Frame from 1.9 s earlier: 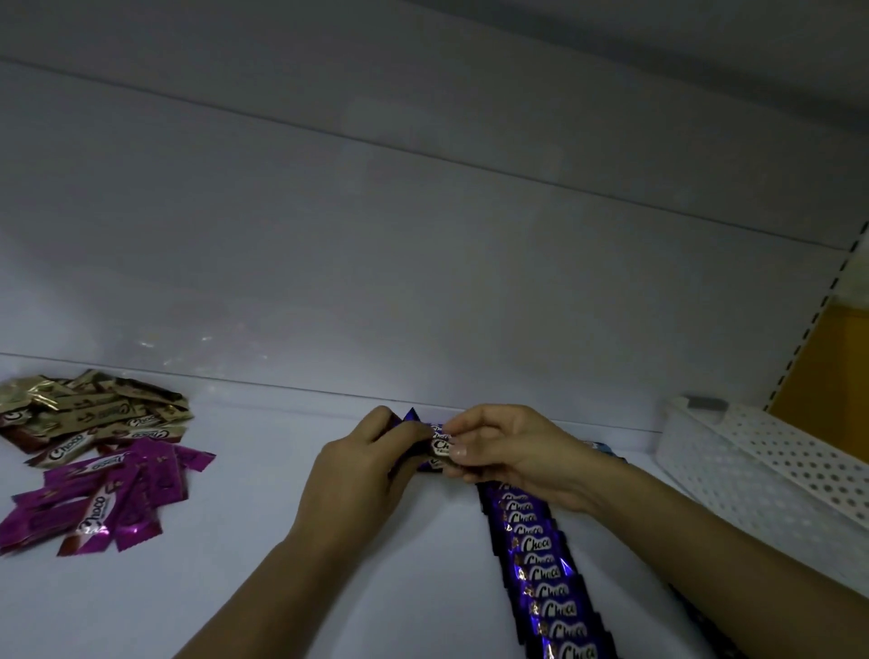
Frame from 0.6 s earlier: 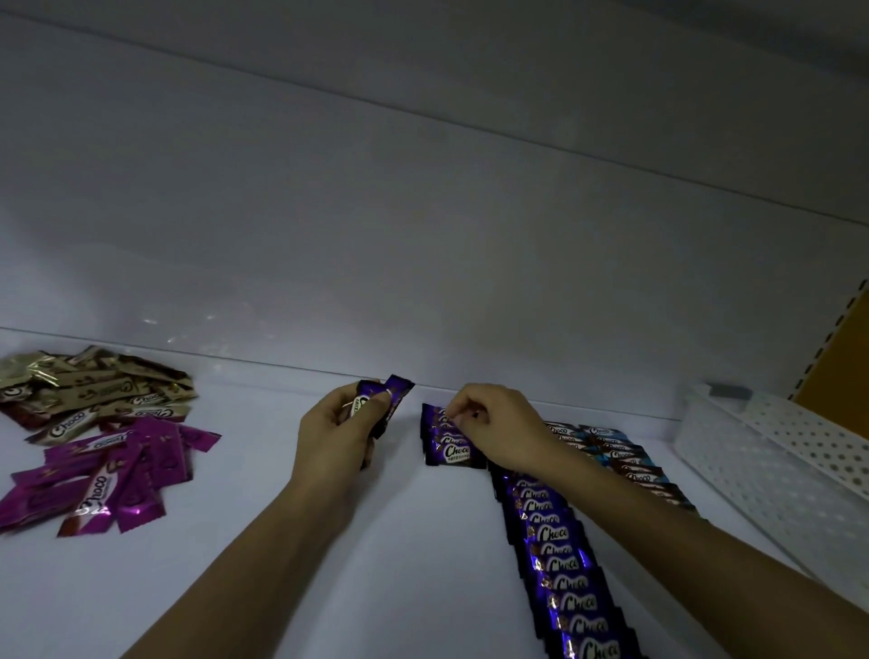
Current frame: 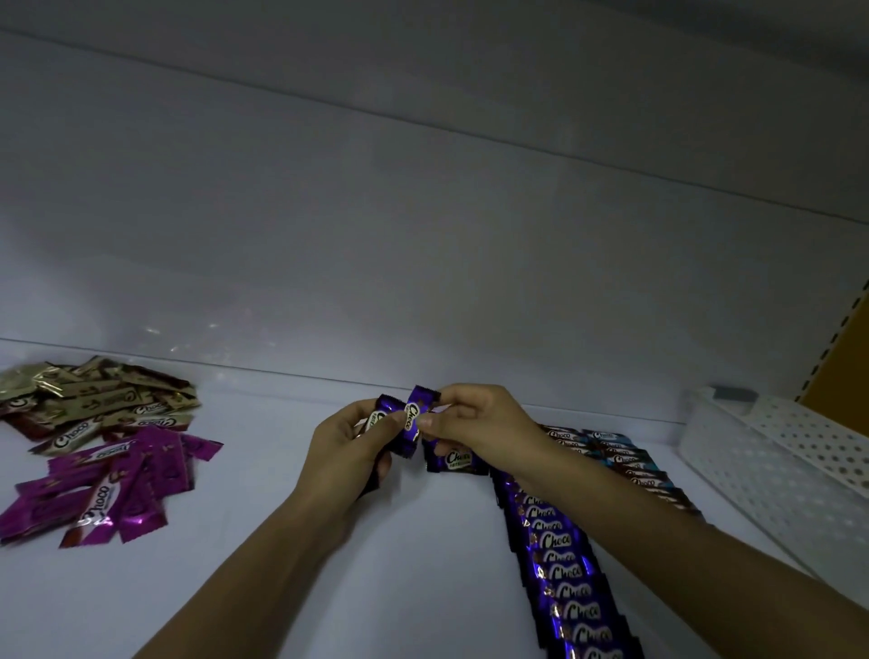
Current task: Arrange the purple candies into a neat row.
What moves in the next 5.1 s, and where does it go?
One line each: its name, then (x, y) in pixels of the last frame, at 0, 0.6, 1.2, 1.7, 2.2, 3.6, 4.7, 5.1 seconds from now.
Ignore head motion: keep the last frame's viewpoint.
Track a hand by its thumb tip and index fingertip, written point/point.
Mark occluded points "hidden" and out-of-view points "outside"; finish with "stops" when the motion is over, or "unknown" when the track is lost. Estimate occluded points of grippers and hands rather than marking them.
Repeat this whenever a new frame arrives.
purple Choco candy: (414, 417) (413, 530) (443, 473) (449, 467) (456, 466) hidden hidden hidden
purple Choco candy: (379, 420) (369, 415) (367, 409) (405, 408) (451, 401) (459, 479) (459, 479) hidden
purple Choco candy: hidden hidden hidden (380, 473) (390, 479) (428, 433) (457, 419) (461, 497)
left hand: (399, 412)/(406, 415) (385, 405)/(386, 408) (374, 405)/(363, 388) (403, 407)/(405, 422) (401, 412)/(417, 421) (431, 433)/(422, 423) (454, 442)/(462, 432) (501, 520)/(427, 428)
right hand: (414, 421)/(418, 416) (444, 460)/(430, 462) (442, 474)/(453, 457) (448, 460)/(455, 449) (446, 395)/(440, 396) (439, 437)/(436, 442) (460, 431)/(450, 418) (459, 497)/(457, 483)

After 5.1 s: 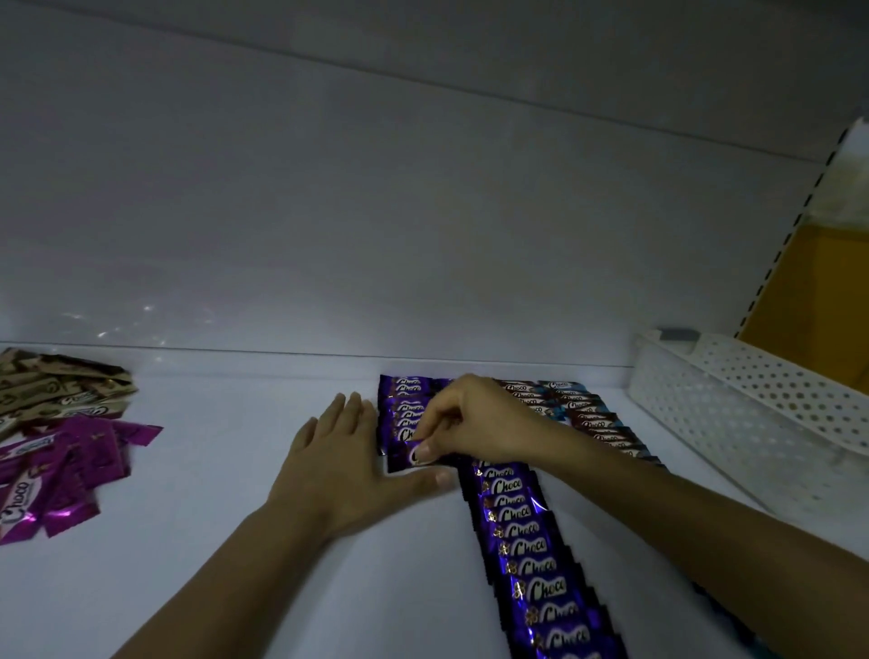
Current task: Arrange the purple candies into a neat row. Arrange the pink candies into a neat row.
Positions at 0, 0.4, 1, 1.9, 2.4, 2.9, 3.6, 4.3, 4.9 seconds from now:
bunch of pink Choco candies: (57, 474) (57, 474) (57, 474) (57, 474) (57, 474) (27, 466) (107, 481) (246, 446) (242, 425)
left hand: (449, 472)/(381, 392) (439, 474)/(380, 398) (415, 456)/(369, 397) (386, 411)/(370, 365) (220, 490)/(187, 414) (63, 557)/outside (109, 547)/(101, 422) (243, 475)/(243, 386) (246, 456)/(260, 399)
right hand: (412, 455)/(410, 442) (402, 444)/(404, 428) (483, 395)/(480, 390) (469, 404)/(457, 367) (269, 456)/(261, 423) (21, 468)/(55, 408) (122, 441)/(134, 413) (254, 414)/(232, 398) (236, 401)/(242, 380)

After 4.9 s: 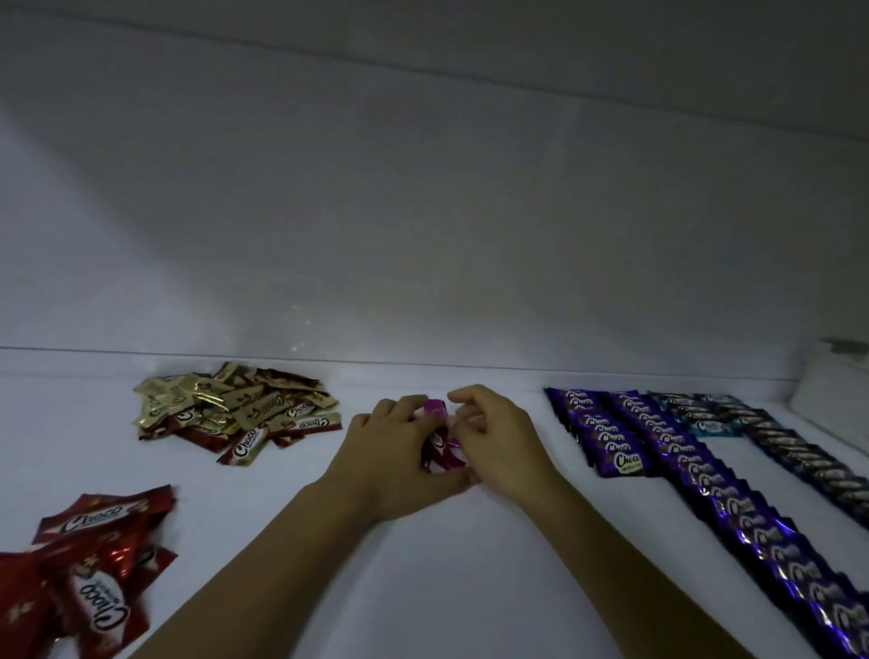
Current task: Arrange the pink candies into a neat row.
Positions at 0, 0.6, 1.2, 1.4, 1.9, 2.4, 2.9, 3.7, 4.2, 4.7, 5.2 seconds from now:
bunch of pink Choco candies: (440, 438) (438, 437) (356, 399) (352, 400) (393, 403) (398, 404) (403, 407) (406, 410) (378, 403) (393, 410) (405, 406)
pink Choco candy: hidden hidden hidden (387, 456) (474, 410) (491, 438) (496, 413) (516, 398) (507, 398) (507, 398) hidden
pink Choco candy: hidden hidden hidden hidden (413, 510) (413, 510) (413, 510) (413, 510) (401, 512) (502, 353) (510, 396)
left hand: (473, 469)/(458, 413) (467, 444)/(454, 404) (367, 347)/(360, 370) (354, 344)/(360, 367) (410, 362)/(411, 385) (417, 365)/(419, 389) (424, 366)/(426, 390) (429, 373)/(422, 403) (387, 352)/(398, 378) (403, 360)/(416, 385) (411, 361)/(423, 385)
right hand: (449, 415)/(445, 395) (444, 400)/(437, 386) (342, 487)/(366, 412) (375, 444)/(380, 430) (471, 404)/(470, 396) (481, 415)/(525, 436) (480, 412)/(503, 415) (467, 410)/(501, 395) (379, 531)/(402, 508) (505, 363)/(495, 362) (531, 380)/(531, 390)

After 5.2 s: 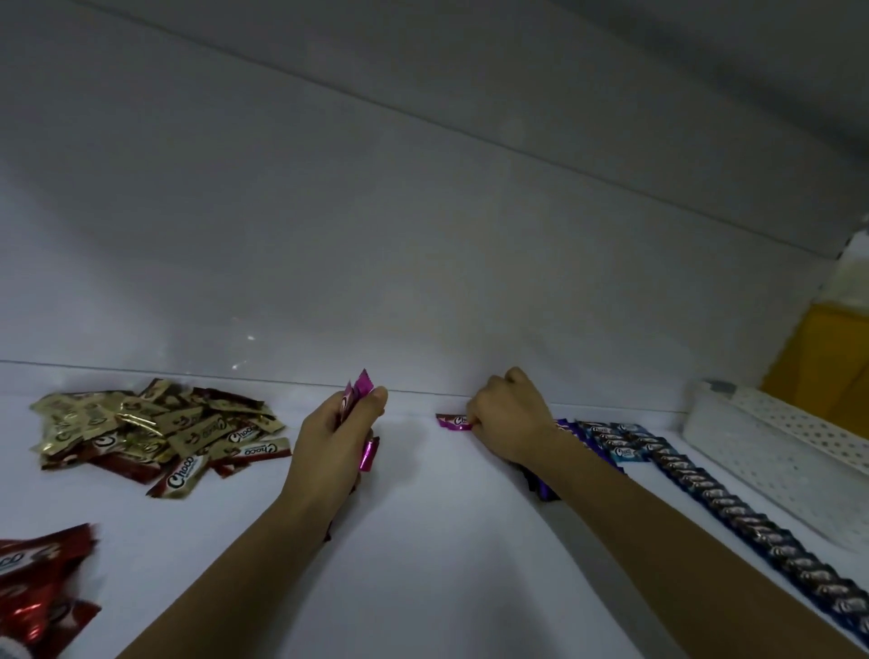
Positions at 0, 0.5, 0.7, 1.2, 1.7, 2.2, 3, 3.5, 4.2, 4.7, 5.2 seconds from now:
bunch of pink Choco candies: (360, 432) (361, 435) (361, 435) (392, 449) (396, 473) (409, 476) (372, 444) (371, 442) (379, 444) (383, 452) (380, 468)
pink Choco candy: hidden hidden hidden (397, 418) (435, 437) (449, 425) (475, 444) (443, 474) (464, 432) stops
pink Choco candy: hidden hidden hidden hidden hidden hidden (376, 385) (374, 385) (379, 388) (405, 393) (403, 427)
left hand: (373, 387)/(381, 411) (376, 390)/(373, 417) (376, 389)/(374, 418) (412, 419)/(397, 433) (419, 439)/(409, 440) (425, 423)/(443, 409) (365, 397)/(390, 401) (364, 397)/(389, 403) (370, 398)/(389, 399) (387, 403)/(416, 426) (391, 415)/(413, 458)
right hand: (479, 407)/(477, 416) (475, 425)/(459, 424) (474, 427)/(458, 426) (455, 382)/(450, 404) (454, 416)/(445, 427) (461, 408)/(456, 422) (473, 431)/(471, 412) (439, 461)/(425, 452) (465, 426)/(457, 416) (439, 384)/(432, 395) (407, 416)/(397, 412)

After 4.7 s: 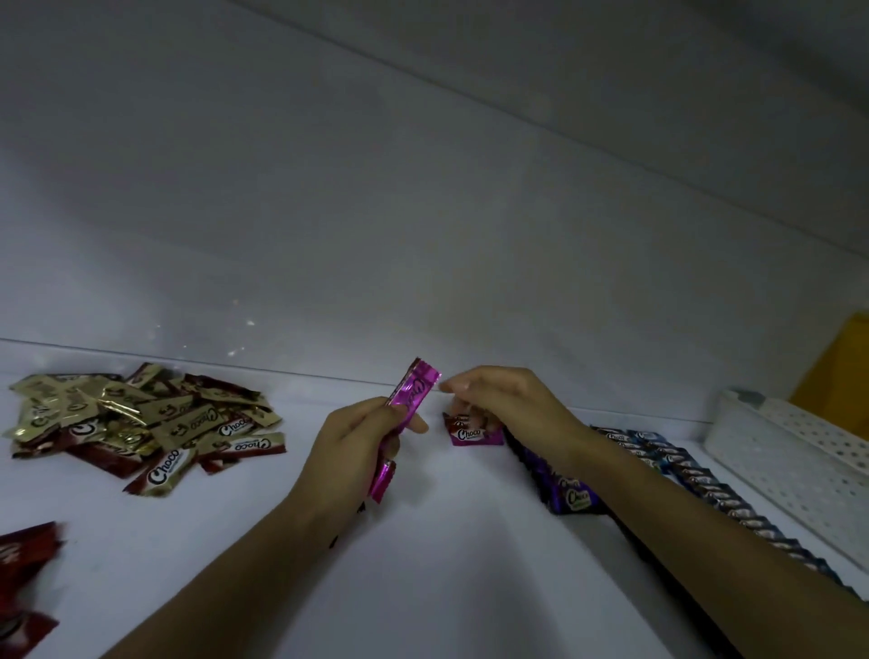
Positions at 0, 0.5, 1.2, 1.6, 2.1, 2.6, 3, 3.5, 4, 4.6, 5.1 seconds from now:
bunch of pink Choco candies: (384, 454) (380, 472) (387, 476) (386, 474) (326, 435) (354, 428) (367, 434) (383, 443) (384, 444) (388, 449) (383, 460)
pink Choco candy: (411, 391) (407, 428) (479, 441) stops
pink Choco candy: hidden hidden hidden hidden (325, 463) (382, 466) (427, 523) (474, 475) (481, 451) stops
pink Choco candy: hidden hidden hidden hidden hidden hidden hidden hidden hidden (387, 449) (443, 430)
left hand: (391, 401)/(421, 428) (394, 413)/(417, 464) (398, 419)/(420, 433) (397, 416)/(418, 428) (329, 375)/(350, 388) (356, 381)/(353, 405) (367, 388)/(368, 418) (389, 389)/(399, 422) (391, 391)/(402, 422) (395, 389)/(401, 418) (410, 390)/(413, 426)
right hand: (449, 382)/(440, 394) (412, 417)/(401, 413) (480, 426)/(477, 430) (471, 430)/(473, 426) (293, 492)/(327, 467) (422, 457)/(410, 475) (472, 516)/(454, 511) (480, 480)/(478, 467) (489, 439)/(477, 432) (446, 431)/(450, 437) (466, 425)/(447, 436)

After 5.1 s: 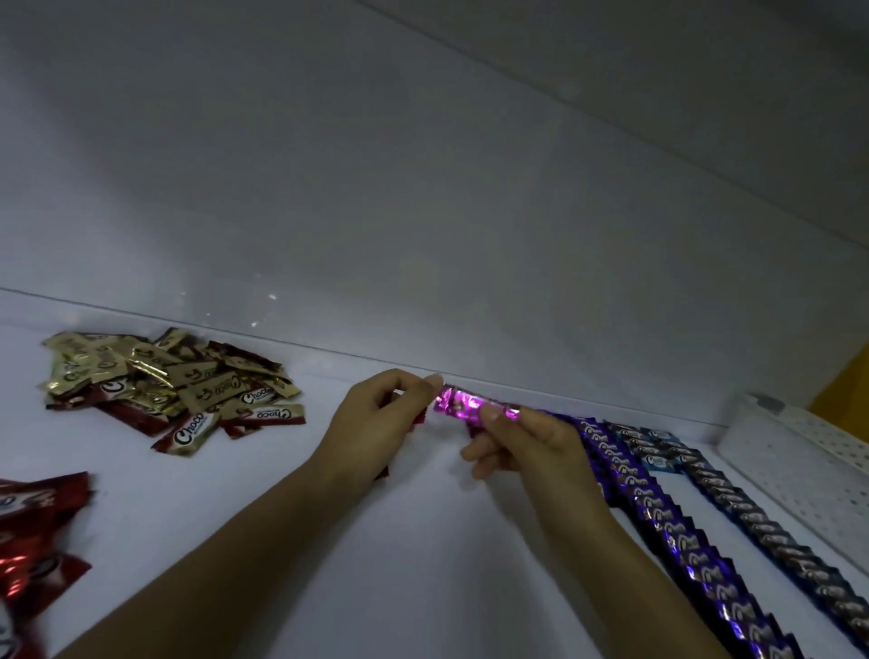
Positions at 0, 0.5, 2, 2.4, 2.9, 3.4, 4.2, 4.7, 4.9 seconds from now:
bunch of pink Choco candies: (402, 438) (398, 432) (415, 432) (419, 432) (422, 430) (420, 457) (419, 463) (418, 461) (414, 458)
pink Choco candy: (474, 408) (462, 405) (501, 419) (506, 449) stops
pink Choco candy: hidden hidden hidden hidden hidden (463, 416) (482, 397) (504, 457) (502, 462)
left hand: (432, 371)/(433, 406) (425, 383)/(424, 421) (428, 379)/(429, 412) (429, 379)/(429, 409) (423, 372)/(436, 410) (437, 379)/(425, 440) (451, 401)/(442, 452) (444, 399)/(437, 443) (430, 393)/(433, 437)
right hand: (487, 408)/(467, 418) (476, 406)/(461, 375) (509, 414)/(502, 408) (498, 438)/(492, 433) (497, 422)/(496, 425) (483, 414)/(476, 402) (493, 397)/(488, 389) (511, 436)/(497, 431) (503, 436)/(490, 430)

